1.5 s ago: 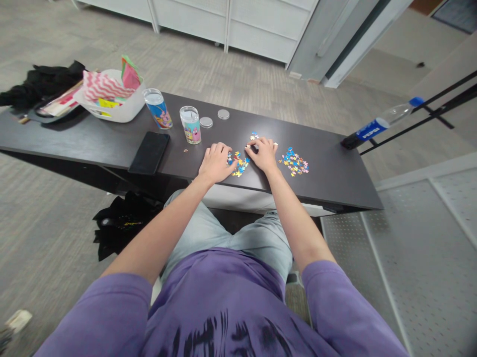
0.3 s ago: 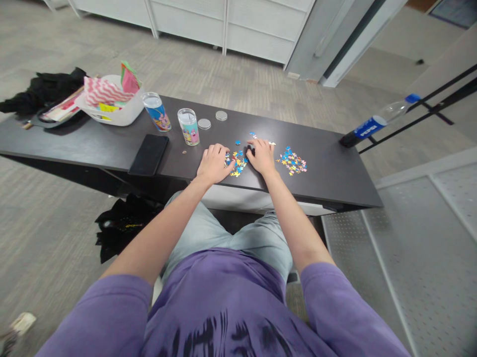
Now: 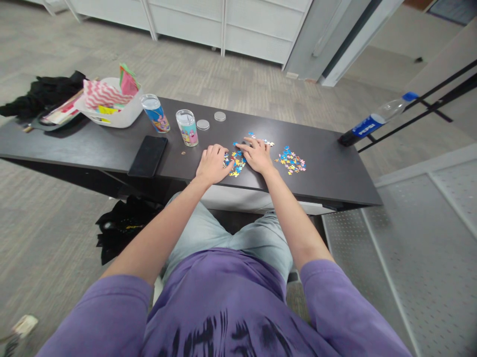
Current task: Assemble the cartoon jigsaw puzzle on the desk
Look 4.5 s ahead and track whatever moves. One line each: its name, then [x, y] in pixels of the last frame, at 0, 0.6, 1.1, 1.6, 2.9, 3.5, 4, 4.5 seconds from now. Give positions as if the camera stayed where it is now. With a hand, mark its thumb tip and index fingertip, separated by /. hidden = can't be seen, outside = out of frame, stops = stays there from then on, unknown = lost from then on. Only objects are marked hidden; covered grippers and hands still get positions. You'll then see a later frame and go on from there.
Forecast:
left hand: [231, 161]/[228, 153] [236, 165]/[238, 151] [235, 165]/[236, 153] [236, 165]/[236, 152] [236, 165]/[233, 151] stops
right hand: [245, 150]/[235, 145] [251, 147]/[250, 145] [248, 152]/[241, 152] [248, 146]/[249, 139] [269, 146]/[270, 142] [262, 157]/[259, 155] [258, 163]/[252, 159] [257, 165]/[252, 156]

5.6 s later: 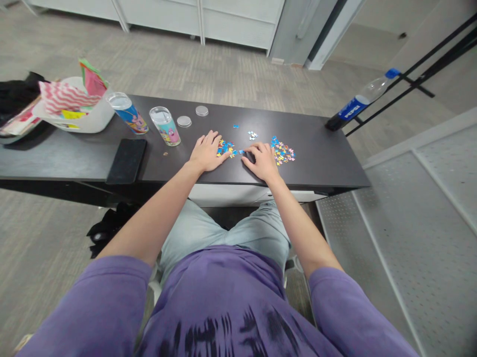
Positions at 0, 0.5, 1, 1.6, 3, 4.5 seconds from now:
left hand: [227, 152]/[221, 136] [212, 151]/[213, 141] [207, 152]/[209, 143] [205, 155]/[211, 145] [209, 151]/[211, 143] [210, 153]/[210, 143]
right hand: [243, 158]/[242, 153] [246, 156]/[242, 154] [244, 158]/[239, 153] [242, 160]/[237, 154] [252, 132]/[250, 132] [258, 164]/[257, 154]

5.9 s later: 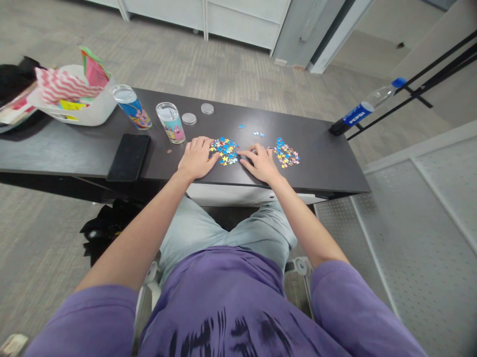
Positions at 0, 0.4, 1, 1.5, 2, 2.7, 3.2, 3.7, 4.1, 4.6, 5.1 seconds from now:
pile of blue and yellow puzzle pieces: [225, 151] [225, 151] [225, 151] [225, 151] [225, 151] [225, 151] [225, 151] [233, 148] [235, 143] [233, 142] [228, 139]
pile of pink, yellow and blue puzzle pieces: [286, 154] [286, 154] [286, 154] [286, 154] [286, 154] [280, 152] [282, 148] [279, 146] [281, 132] stops
left hand: [215, 153]/[214, 142] [215, 153]/[213, 142] [215, 153]/[215, 143] [217, 154]/[215, 143] [217, 153]/[215, 143] [219, 155]/[215, 143] [228, 169]/[213, 139] [243, 155]/[227, 132] [244, 146]/[229, 128] [234, 154]/[233, 138] [227, 163]/[230, 156]
right hand: [243, 158]/[238, 151] [254, 146]/[257, 137] [249, 145]/[252, 134] [265, 153]/[269, 146] [235, 138]/[237, 132] [265, 154]/[276, 140] [270, 142]/[279, 131] [266, 143]/[278, 132] [269, 131]/[277, 123] [244, 157]/[243, 145] [244, 161]/[242, 150]

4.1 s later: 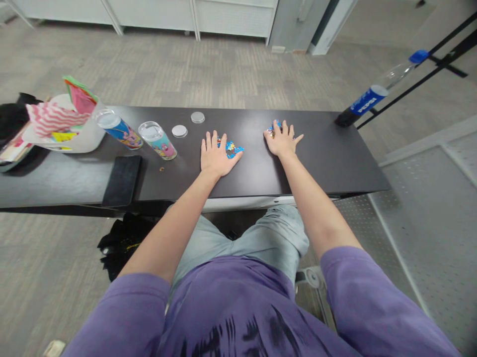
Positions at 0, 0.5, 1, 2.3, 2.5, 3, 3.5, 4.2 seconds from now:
left hand: [240, 152]/[223, 134] [229, 162]/[227, 145] [222, 173]/[225, 165] [216, 169]/[218, 164] [215, 167]/[219, 164] [218, 168]/[221, 166] [220, 170]/[224, 169] [233, 171]/[235, 168]
right hand: [266, 132]/[274, 122] [240, 164]/[238, 150] [240, 168]/[238, 157] [239, 166]/[236, 162] [241, 164]/[238, 160] [246, 160]/[245, 157] stops

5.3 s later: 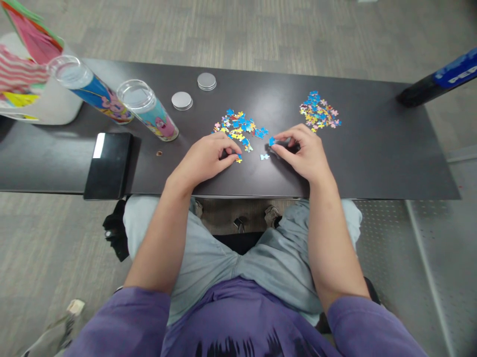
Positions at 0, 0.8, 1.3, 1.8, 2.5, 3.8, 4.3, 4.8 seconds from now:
yellow puzzle piece: hidden hidden hidden hidden [257, 146] [252, 158] [255, 150] [254, 149]
left hand: [234, 156]/[239, 157] [223, 143]/[230, 135] [241, 153]/[244, 147] [234, 150]/[242, 148] [232, 158]/[238, 157] [238, 164]/[240, 163] [232, 154]/[240, 144] [234, 154]/[239, 154]
right hand: [270, 146]/[270, 142] [253, 155]/[248, 154] [249, 150]/[244, 145] [259, 143]/[254, 140] [258, 148]/[255, 143] [252, 159]/[254, 157] [255, 152]/[254, 149] [245, 166]/[245, 162]

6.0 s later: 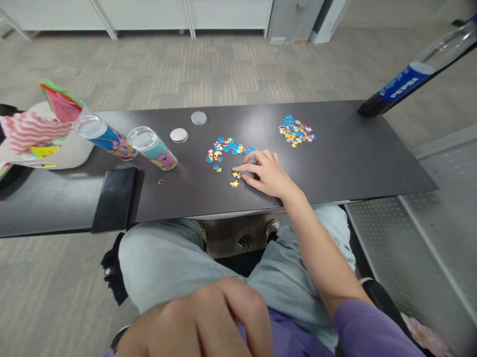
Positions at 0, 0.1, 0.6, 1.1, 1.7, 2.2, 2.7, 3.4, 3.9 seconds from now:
yellow puzzle piece: hidden hidden hidden hidden hidden [221, 156] [231, 165] [239, 170] [240, 174]
right hand: [241, 175]/[231, 172] [241, 175]/[231, 172] [242, 177]/[235, 174] [242, 179]/[241, 175] [246, 157]/[244, 157] [245, 154]/[242, 154] [241, 174]/[243, 174] [240, 172]/[236, 170] [239, 176]/[240, 173]

